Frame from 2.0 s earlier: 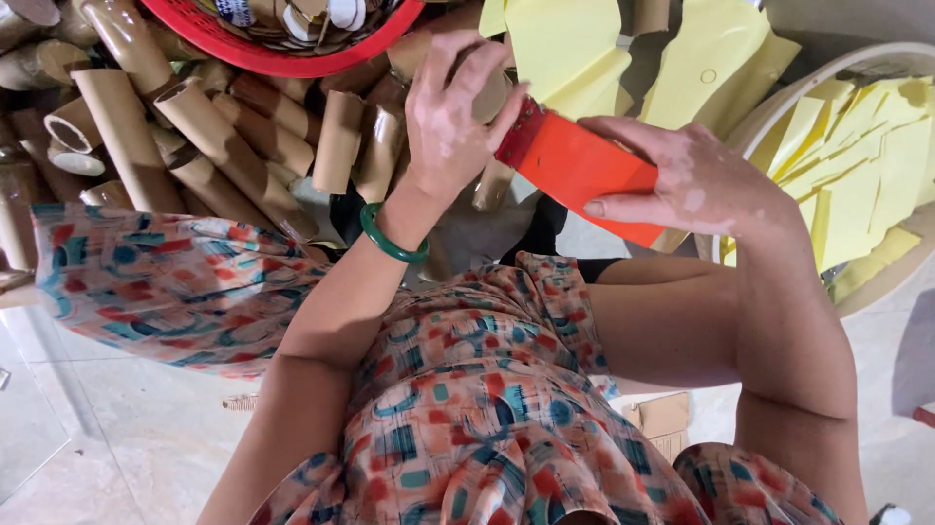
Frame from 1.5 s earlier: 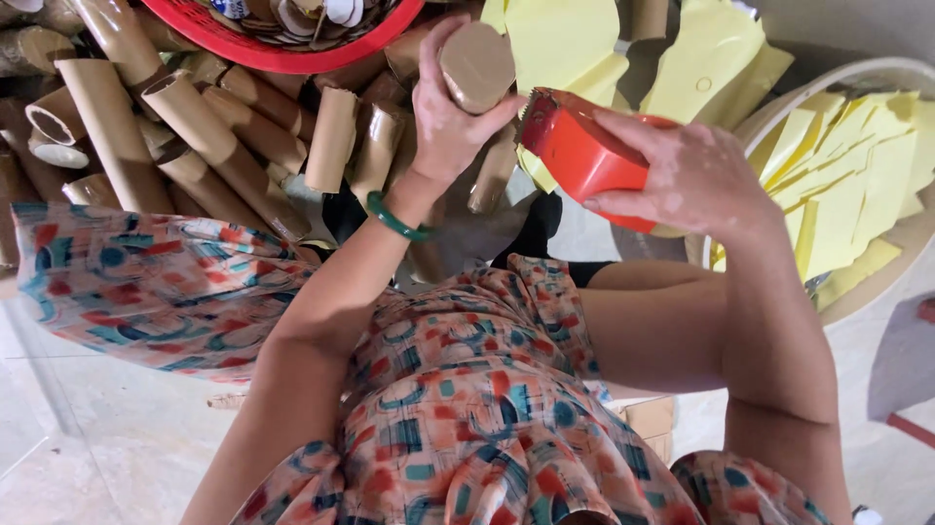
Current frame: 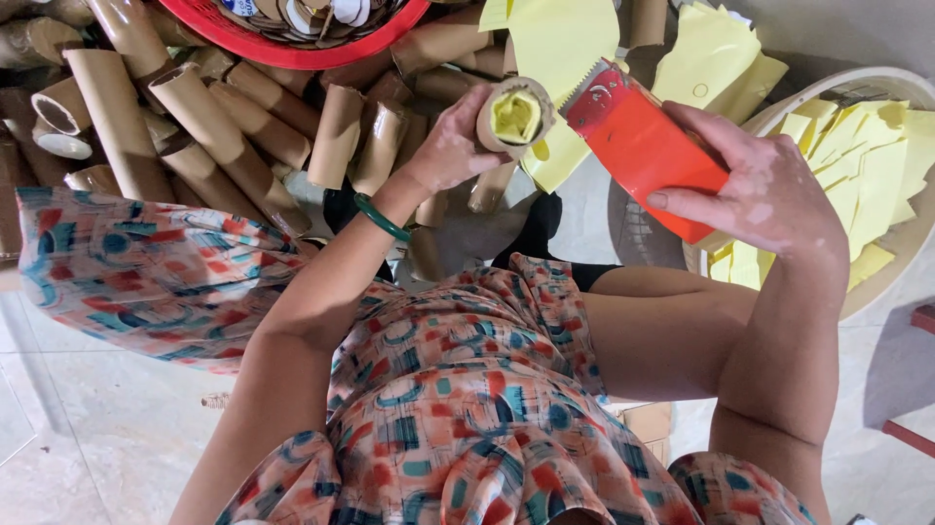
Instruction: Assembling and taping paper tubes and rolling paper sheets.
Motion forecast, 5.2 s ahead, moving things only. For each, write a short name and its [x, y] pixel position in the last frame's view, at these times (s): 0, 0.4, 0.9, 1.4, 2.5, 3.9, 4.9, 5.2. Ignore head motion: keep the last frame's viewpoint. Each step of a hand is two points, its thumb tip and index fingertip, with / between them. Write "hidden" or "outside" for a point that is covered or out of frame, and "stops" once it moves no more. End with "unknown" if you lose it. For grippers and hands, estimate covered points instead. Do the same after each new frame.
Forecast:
orange tape dispenser with clear tape roll: [646, 149] [642, 154] [631, 166] [622, 156] [610, 133] [674, 231] [614, 174] [614, 169]
long taped cardboard tube stuffed with yellow paper: [513, 120] [514, 124] [521, 130] [501, 138] [501, 138] hidden [513, 113] [509, 111]
round brown cardboard cap: hidden hidden hidden hidden outside hidden [515, 110] [511, 108]
left hand: [517, 161]/[508, 92] [513, 160]/[505, 94] [511, 175]/[508, 75] [360, 34]/outside outside [574, 132]/[594, 128] [506, 122]/[496, 91] [543, 137]/[522, 75]
right hand: [651, 206]/[671, 121] [645, 211]/[664, 127] [641, 220]/[643, 161] [657, 188]/[615, 193] [637, 192]/[609, 162] [712, 309]/[709, 183] [618, 222]/[617, 140] [594, 239]/[607, 140]

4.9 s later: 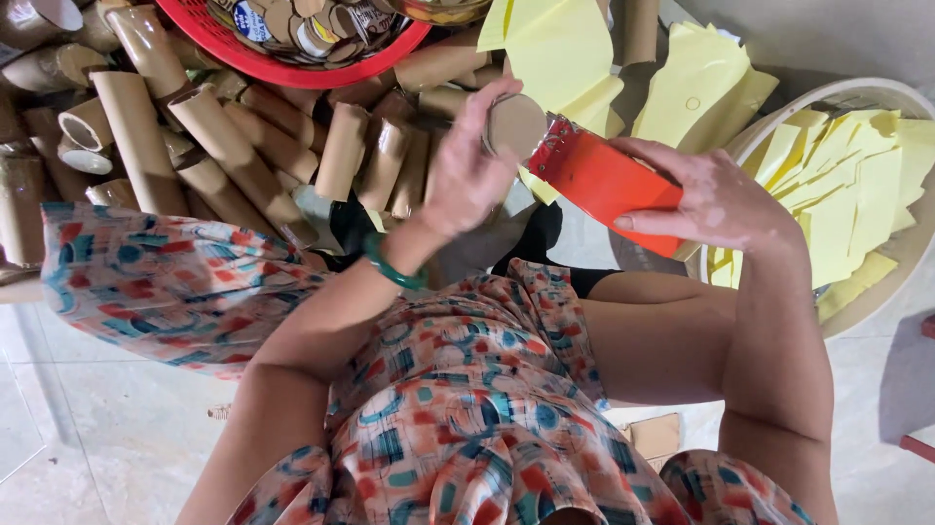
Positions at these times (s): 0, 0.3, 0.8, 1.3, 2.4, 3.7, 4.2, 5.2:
orange tape dispenser with clear tape roll: [614, 182] [614, 178] [666, 160] [651, 193] [615, 185] [640, 176] [612, 189] [559, 150]
left hand: [507, 137]/[498, 108] [544, 149]/[522, 92] [506, 185]/[522, 108] [533, 130]/[543, 76] [543, 142]/[536, 78] [551, 140]/[539, 78] [540, 173]/[511, 95] [550, 144]/[509, 66]
right hand: [619, 228]/[616, 150] [598, 246]/[605, 150] [701, 214]/[683, 181] [692, 265]/[668, 152] [626, 229]/[619, 150] [655, 225]/[650, 167] [629, 229]/[603, 205] [531, 198]/[559, 131]

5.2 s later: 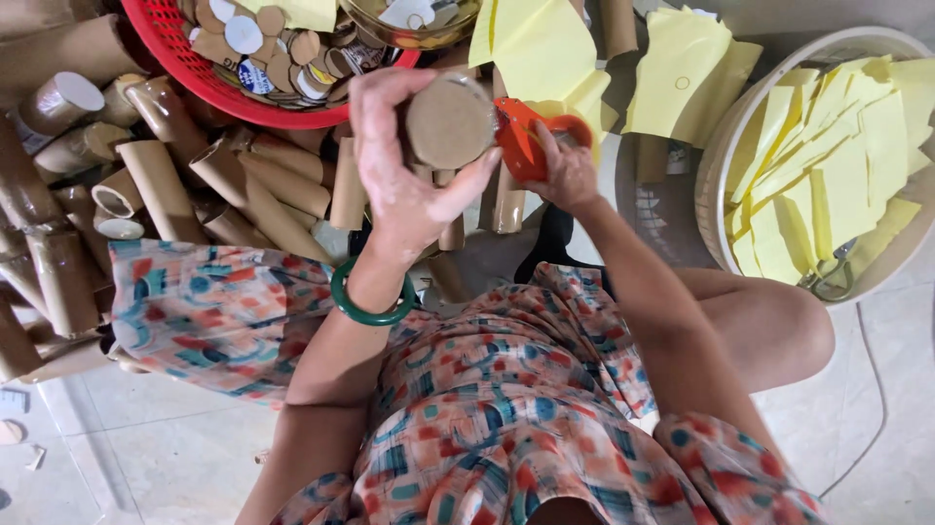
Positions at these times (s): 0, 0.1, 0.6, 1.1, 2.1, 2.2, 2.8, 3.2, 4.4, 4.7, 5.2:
long taped cardboard tube stuffed with yellow paper: [450, 122] [440, 117] [437, 100] [433, 152] [362, 5] outside outside stops
round brown cardboard cap: [449, 122] [435, 125] [434, 115] [477, 181] hidden hidden hidden hidden hidden hidden hidden
large yellow grid-backed paper sheet: [541, 51] [541, 51] [541, 51] [541, 51] [541, 51] [541, 51] [541, 51] [541, 51] [525, 17] outside outside
left hand: [491, 145]/[425, 80] [479, 146]/[411, 82] [470, 151]/[401, 70] [505, 220]/[427, 137] [402, 108]/[367, 64] [388, 104]/[323, 45] [395, 108]/[380, 84] [406, 124]/[377, 89] [407, 135]/[391, 108] [406, 135]/[394, 110] [463, 62]/outside
right hand: [521, 194]/[536, 123] [519, 193]/[542, 124] [521, 191]/[543, 137] [574, 180]/[481, 172] [540, 78]/[545, 49] [551, 77]/[554, 55] [503, 125]/[504, 112] [502, 126]/[506, 108] [483, 57]/[503, 8] [556, 6]/outside [611, 18]/[603, 4]

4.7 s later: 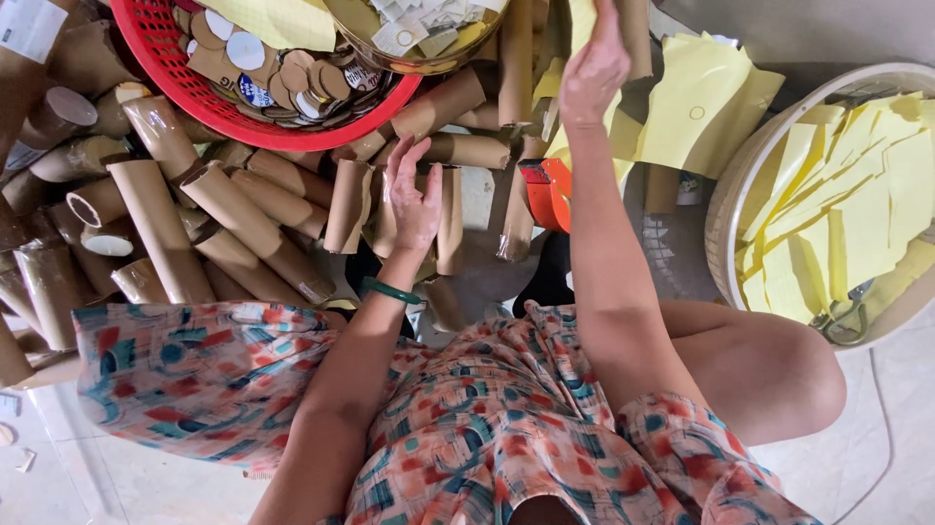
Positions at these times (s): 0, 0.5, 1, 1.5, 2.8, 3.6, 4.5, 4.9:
large yellow grid-backed paper sheet: [584, 51] [595, 106] [697, 221] [667, 54] [590, 13] outside stops
yellow paper sheet marked with a circle: [698, 106] [698, 106] [698, 106] [698, 106] [698, 106] [698, 106] [618, 70] outside
left hand: [437, 166]/[426, 141] [504, 114]/[418, 28] [594, 136]/[537, 27] unknown
right hand: [594, 39]/outside [654, 58]/[645, 44] [591, 129]/[587, 40] [626, 22]/[630, 11] [574, 70]/[593, 61] [526, 123]/[588, 68] [563, 146]/[617, 116] [575, 148]/[630, 116]

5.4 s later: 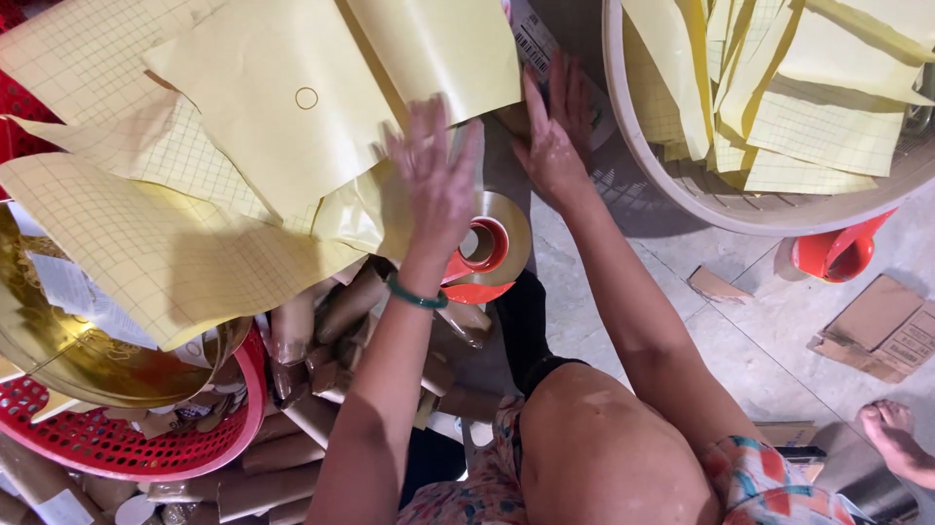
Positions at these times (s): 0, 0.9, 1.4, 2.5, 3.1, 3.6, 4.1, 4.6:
large yellow grid-backed paper sheet: [168, 211] [168, 211] [168, 211] [168, 211] [168, 211] [168, 211] [168, 211] [124, 238]
long plain cardboard tube: hidden hidden [392, 86] [315, 138] [313, 155] [351, 149] stops
long white printed packet with barcode: [529, 36] [529, 36] hidden [320, 220] [333, 204] [331, 218] [302, 234] [192, 271]
left hand: [453, 157]/[472, 113] [477, 165]/[446, 113] [401, 192]/[345, 142] [319, 241]/[262, 244] [298, 252]/[238, 261] [331, 260]/[326, 229] [350, 270]/[316, 255] [277, 283]/[250, 280]
right hand: [514, 141]/[529, 64] [506, 154]/[518, 65] [386, 218]/[384, 117] [350, 261]/[335, 213] [351, 234]/[341, 198] [320, 212]/[337, 173] [317, 204]/[325, 155] [274, 174]/[278, 78]

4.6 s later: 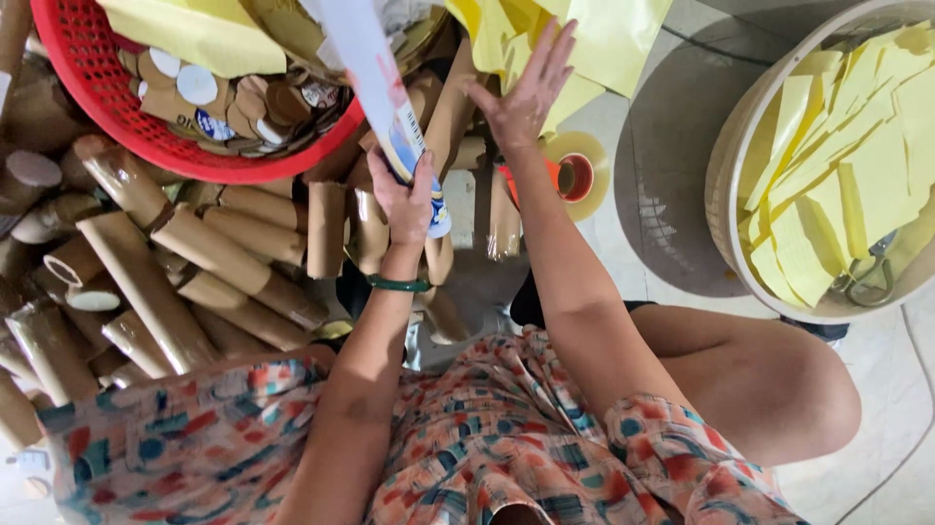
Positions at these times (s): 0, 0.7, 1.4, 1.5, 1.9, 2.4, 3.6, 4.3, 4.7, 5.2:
large yellow grid-backed paper sheet: [511, 32] [562, 12] [554, 30] [546, 30] [548, 6] [570, 50] [607, 69] stops
yellow paper sheet marked with a circle: [614, 36] [633, 27] [661, 6] stops
long white printed packet with barcode: [383, 95] [430, 56] [413, 48] [417, 49] [412, 15] [477, 34] [334, 33] [358, 81] [392, 98] [430, 126]
long brown cardboard tube: hidden hidden hidden hidden hidden outside [486, 23] [457, 100] [478, 111] [482, 103]
left hand: [428, 155]/[396, 139] [444, 89]/[413, 80] [434, 94]/[404, 78] [435, 94]/[405, 78] [431, 101]/[402, 77] [469, 111]/[448, 79] [380, 109]/[346, 92] [384, 116]/[360, 106] [413, 140]/[386, 127] [412, 137]/[413, 130]
right hand: [465, 78]/[558, 21] [578, 29]/outside [581, 96]/[630, 16] [547, 101]/[593, 17] [493, 95]/[510, 51] [488, 95]/[510, 58] [483, 109]/[520, 71] [454, 202]/[488, 142] [459, 204]/[472, 144] [469, 143]/[470, 123]

